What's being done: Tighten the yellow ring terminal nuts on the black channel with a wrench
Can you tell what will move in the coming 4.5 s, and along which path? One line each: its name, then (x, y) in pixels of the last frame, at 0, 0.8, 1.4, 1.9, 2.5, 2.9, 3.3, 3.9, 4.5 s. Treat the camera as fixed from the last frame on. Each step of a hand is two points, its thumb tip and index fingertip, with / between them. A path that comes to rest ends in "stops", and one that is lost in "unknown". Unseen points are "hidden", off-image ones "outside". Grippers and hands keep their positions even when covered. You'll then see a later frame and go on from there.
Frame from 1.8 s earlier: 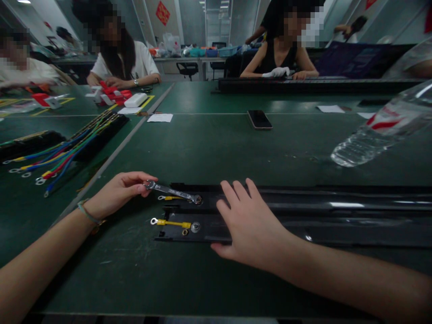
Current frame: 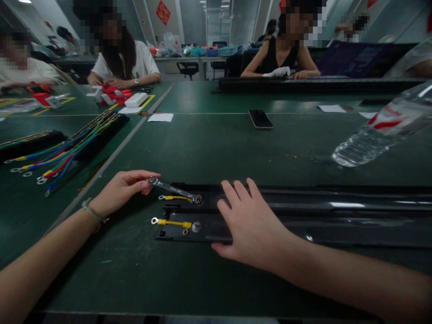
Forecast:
silver combination wrench: (175, 190) (171, 198) (172, 195) (175, 190) (172, 194) (172, 195) (172, 193) (174, 191) (170, 199)
left hand: (151, 183)/(160, 177) (143, 202)/(150, 195) (146, 197)/(151, 191) (150, 185)/(158, 179) (148, 195)/(153, 189) (146, 198)/(151, 193) (149, 193)/(153, 188) (150, 188)/(157, 183) (142, 207)/(148, 199)

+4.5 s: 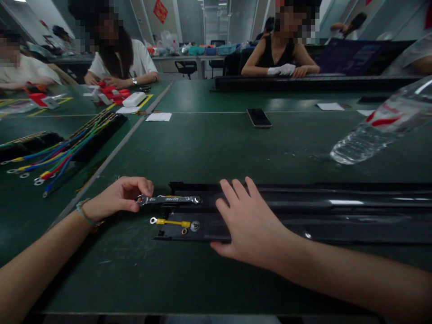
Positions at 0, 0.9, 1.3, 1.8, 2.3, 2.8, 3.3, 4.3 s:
silver combination wrench: (169, 199) (172, 191) (173, 190) (169, 199) (170, 196) (175, 190) (173, 191) (171, 193)
left hand: (141, 207)/(146, 199) (149, 188)/(154, 183) (150, 185)/(156, 181) (140, 205)/(147, 197) (142, 202)/(148, 195) (151, 183)/(158, 177) (150, 188)/(155, 182) (147, 194)/(150, 188)

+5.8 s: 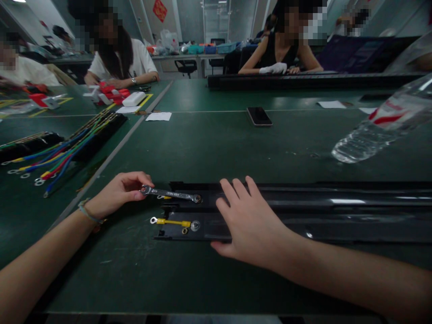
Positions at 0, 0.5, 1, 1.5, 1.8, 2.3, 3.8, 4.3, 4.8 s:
left hand: (146, 195)/(151, 189) (148, 193)/(152, 188) (149, 191)/(152, 187) (149, 191)/(153, 188) (149, 191)/(153, 187) (151, 186)/(156, 184) (140, 205)/(148, 197) (145, 193)/(152, 188) (149, 182)/(158, 176)

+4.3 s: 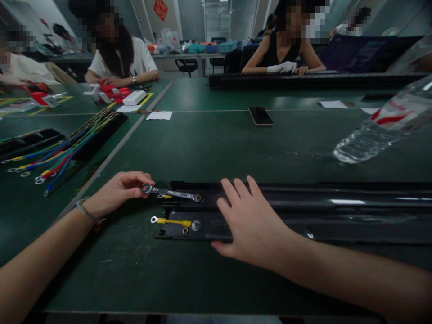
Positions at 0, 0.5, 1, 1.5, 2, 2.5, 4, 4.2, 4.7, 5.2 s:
left hand: (145, 193)/(153, 187) (150, 181)/(159, 175) (142, 203)/(149, 196) (143, 201)/(150, 194) (150, 183)/(158, 178) (150, 184)/(159, 178) (149, 187)/(152, 183) (149, 187)/(152, 183) (141, 207)/(146, 198) (144, 199)/(149, 192)

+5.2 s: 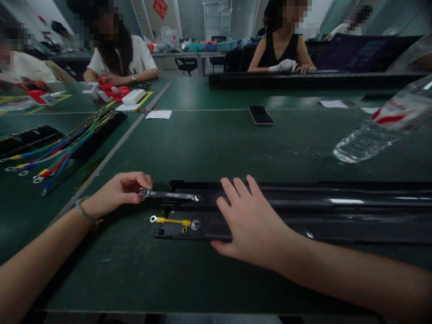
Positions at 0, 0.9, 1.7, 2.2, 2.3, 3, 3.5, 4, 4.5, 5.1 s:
left hand: (143, 199)/(148, 192) (148, 187)/(152, 183) (148, 189)/(153, 185) (148, 189)/(153, 186) (148, 189)/(153, 186) (148, 189)/(153, 186) (145, 198)/(151, 194) (144, 202)/(149, 196) (144, 202)/(149, 195) (149, 190)/(153, 187)

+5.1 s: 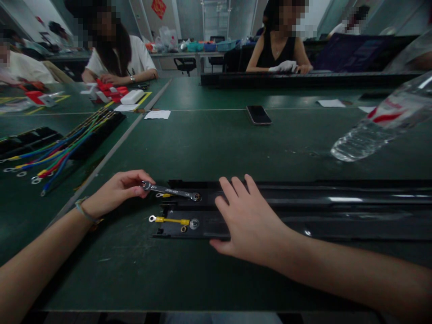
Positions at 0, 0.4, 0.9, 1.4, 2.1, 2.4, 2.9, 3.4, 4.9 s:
silver combination wrench: (171, 191) (172, 189) (170, 192) (168, 197) (173, 188) (174, 187) (170, 194) (167, 199) (170, 192)
left hand: (148, 190)/(152, 187) (149, 186)/(153, 183) (146, 193)/(148, 187) (142, 204)/(145, 194) (151, 186)/(156, 176) (150, 184)/(156, 174) (142, 198)/(145, 189) (138, 207)/(143, 198) (144, 192)/(148, 184)

